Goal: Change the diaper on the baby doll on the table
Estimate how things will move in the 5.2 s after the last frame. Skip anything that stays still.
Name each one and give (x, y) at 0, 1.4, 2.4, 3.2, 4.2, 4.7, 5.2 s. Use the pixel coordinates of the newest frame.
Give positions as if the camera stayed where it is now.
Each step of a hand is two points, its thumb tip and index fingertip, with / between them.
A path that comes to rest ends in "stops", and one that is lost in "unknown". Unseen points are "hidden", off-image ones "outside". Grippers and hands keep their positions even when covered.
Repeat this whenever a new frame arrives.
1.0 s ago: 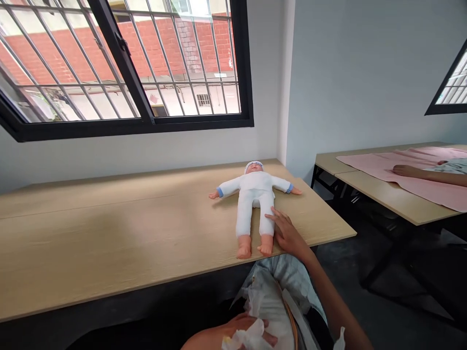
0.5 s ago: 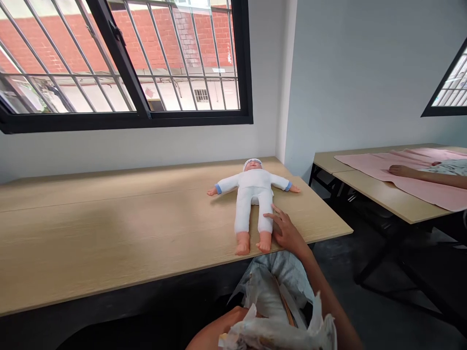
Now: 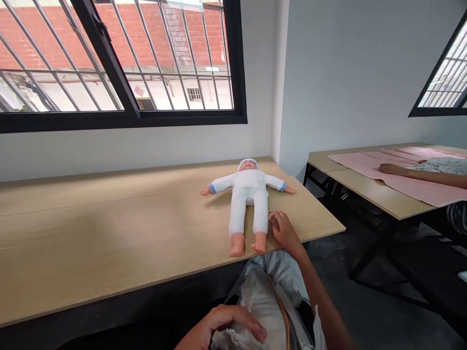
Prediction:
white diaper with colorful print: (266, 337) (249, 336) stops
left hand: outside/(256, 326) (239, 217)/(244, 222) (241, 219)/(243, 227) (241, 237)/(244, 224) (250, 218)/(244, 230) (257, 221)/(249, 226) (252, 218)/(247, 228)
right hand: (274, 223)/(268, 222) (274, 219)/(263, 220) (278, 221)/(264, 218) (266, 234)/(263, 219) (269, 217)/(272, 225) (269, 219)/(269, 225) (265, 217)/(268, 225)

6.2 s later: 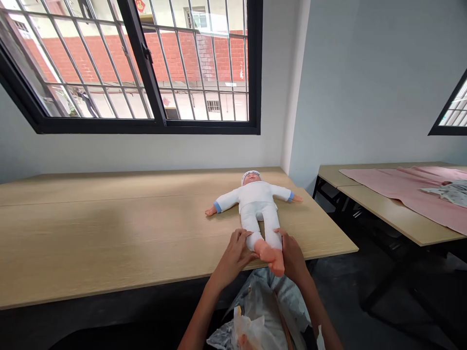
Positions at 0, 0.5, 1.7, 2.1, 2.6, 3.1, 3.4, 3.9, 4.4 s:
left hand: (257, 250)/(255, 237) (267, 280)/(257, 240) (259, 279)/(257, 262) (262, 279)/(261, 259) (261, 282)/(266, 264) (264, 302)/(287, 295) (266, 312)/(289, 307) (268, 320)/(290, 314) (270, 318)/(293, 315)
right hand: (271, 251)/(273, 231) (264, 285)/(270, 242) (275, 278)/(274, 259) (274, 278)/(272, 258) (271, 285)/(264, 266) (287, 299)/(281, 306) (287, 309)/(284, 315) (286, 314)/(285, 322) (287, 315)/(286, 329)

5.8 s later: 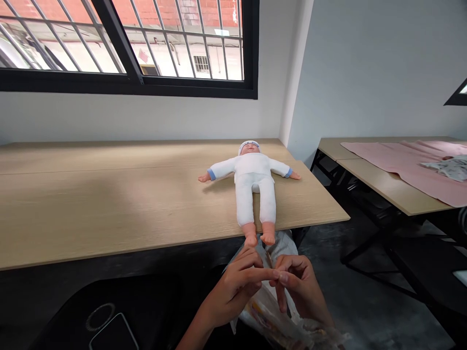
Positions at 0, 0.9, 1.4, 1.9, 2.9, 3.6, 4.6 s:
baby doll in white outfit: (253, 176) (253, 176) (253, 176) (253, 176) (246, 173) (243, 163) (241, 151)
white diaper with colorful print: (274, 319) (274, 319) (277, 309) (258, 255) (287, 230) (313, 207) outside
left hand: (260, 283)/(281, 276) (259, 283)/(283, 275) (261, 319)/(269, 262) (244, 251)/(236, 230) (225, 218)/(253, 222) (231, 182)/(250, 186) (232, 137)/(259, 143)
right hand: (277, 276)/(276, 284) (277, 271)/(278, 281) (272, 268)/(264, 268) (286, 276)/(274, 254) (309, 217)/(301, 212) (297, 217)/(291, 201) outside

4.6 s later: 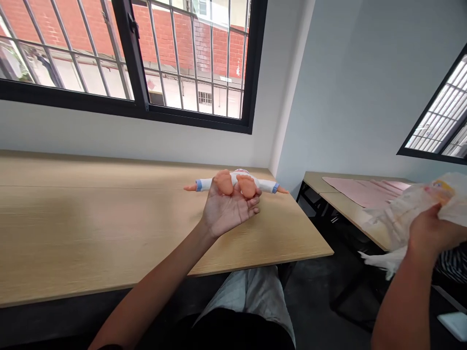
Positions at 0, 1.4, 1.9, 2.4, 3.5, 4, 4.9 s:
baby doll in white outfit: (236, 183) (244, 186) (243, 183) (240, 204) (239, 203) (240, 204) (243, 202)
white diaper with colorful print: (423, 212) (244, 230) (245, 230) hidden (235, 240) (235, 240) (246, 231)
left hand: (230, 171)/(253, 178) (241, 171)/(258, 179) (240, 169)/(254, 176) (231, 251)/(241, 257) (230, 241)/(226, 231) (227, 239)/(227, 216) (238, 238)/(242, 238)
right hand: (434, 201)/(457, 194) (240, 245)/(228, 235) (238, 244)/(229, 238) unknown

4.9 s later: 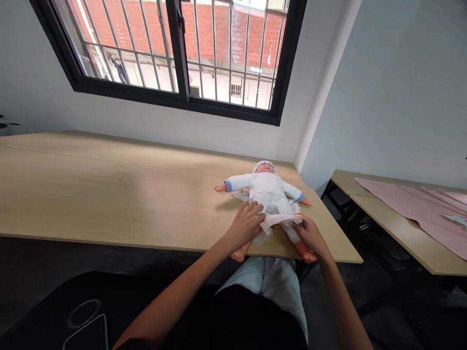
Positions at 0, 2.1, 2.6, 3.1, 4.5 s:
white diaper with colorful print: (276, 218) (271, 195) (275, 198) (270, 194) (266, 193)
left hand: (261, 226)/(265, 226) (250, 183)/(250, 185) (273, 196)/(274, 184) (261, 191)/(266, 179) (278, 195)/(283, 195)
right hand: (290, 221)/(288, 220) (294, 179)/(293, 187) (285, 186)/(288, 185) (280, 187)/(281, 191) (281, 213)/(282, 210)

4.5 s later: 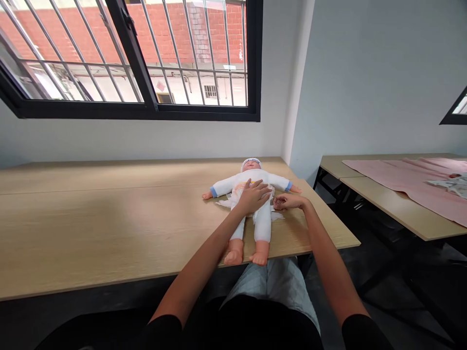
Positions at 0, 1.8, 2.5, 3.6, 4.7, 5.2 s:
left hand: (268, 194)/(273, 193) (283, 203)/(285, 200) (279, 182)/(282, 181) (279, 191)/(274, 197) (282, 194)/(280, 191) (282, 193)/(281, 190)
right hand: (274, 212)/(275, 208) (277, 201)/(276, 197) (284, 194)/(286, 190) (283, 192)/(287, 188) (284, 191)/(286, 186) (284, 191)/(283, 184)

